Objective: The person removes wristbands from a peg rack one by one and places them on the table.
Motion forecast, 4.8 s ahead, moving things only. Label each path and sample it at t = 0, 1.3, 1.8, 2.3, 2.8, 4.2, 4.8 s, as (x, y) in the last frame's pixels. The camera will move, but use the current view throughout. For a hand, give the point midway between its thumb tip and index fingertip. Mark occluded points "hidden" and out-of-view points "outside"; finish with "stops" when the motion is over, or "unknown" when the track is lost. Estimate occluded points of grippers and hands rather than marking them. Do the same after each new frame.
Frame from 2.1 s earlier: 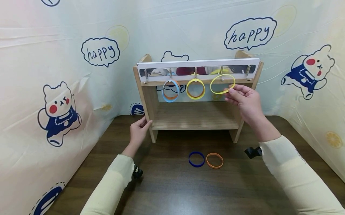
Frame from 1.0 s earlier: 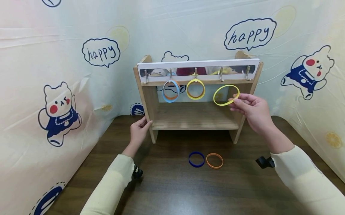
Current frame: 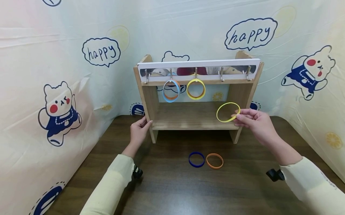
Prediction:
yellow wristband: (228, 112) (231, 132) (233, 138) (234, 145) (234, 152) (234, 161) (234, 161)
right hand: (231, 115) (234, 133) (237, 138) (237, 144) (237, 150) (237, 160) (236, 161)

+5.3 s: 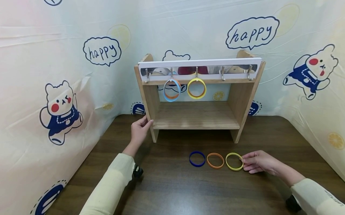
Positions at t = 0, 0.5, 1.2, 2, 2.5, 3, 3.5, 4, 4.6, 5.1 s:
right hand: (237, 161) (237, 162) (239, 162) (240, 151) (237, 145) (230, 134) (222, 127) (217, 118) (210, 110) (203, 101)

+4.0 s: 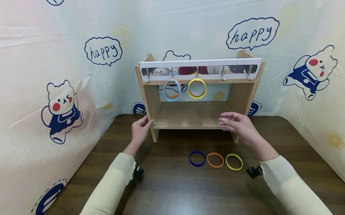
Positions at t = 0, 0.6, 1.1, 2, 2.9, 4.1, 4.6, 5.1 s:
yellow wristband: (197, 88) (197, 88) (197, 88) (197, 88) (197, 89) (197, 88) (200, 86) (206, 92)
right hand: (217, 117) (210, 110) (204, 101) (197, 99) (197, 97) (199, 92) (202, 91) (208, 96)

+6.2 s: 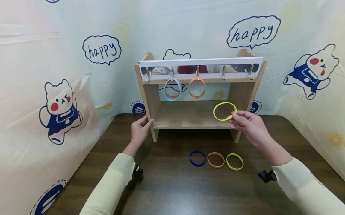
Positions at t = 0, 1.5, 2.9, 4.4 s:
yellow wristband: (225, 111) (238, 131) (247, 145) (255, 159)
right hand: (228, 115) (241, 135) (251, 147) (259, 161)

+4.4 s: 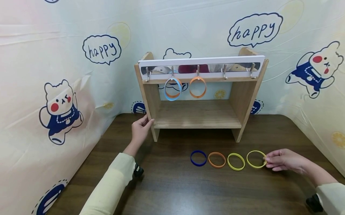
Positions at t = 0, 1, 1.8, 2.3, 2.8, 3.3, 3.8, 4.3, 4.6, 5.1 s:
right hand: (261, 161) (260, 164) (260, 165) (261, 166) (260, 166) (261, 166) (263, 163) (258, 151) (251, 140) (239, 126)

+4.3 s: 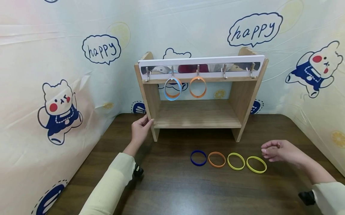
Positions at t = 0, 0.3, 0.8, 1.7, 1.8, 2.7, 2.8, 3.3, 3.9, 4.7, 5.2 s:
right hand: (258, 151) (250, 140) (239, 126) (215, 103) (212, 101) (199, 94) (198, 94) (197, 94) (197, 94) (198, 90) (202, 87)

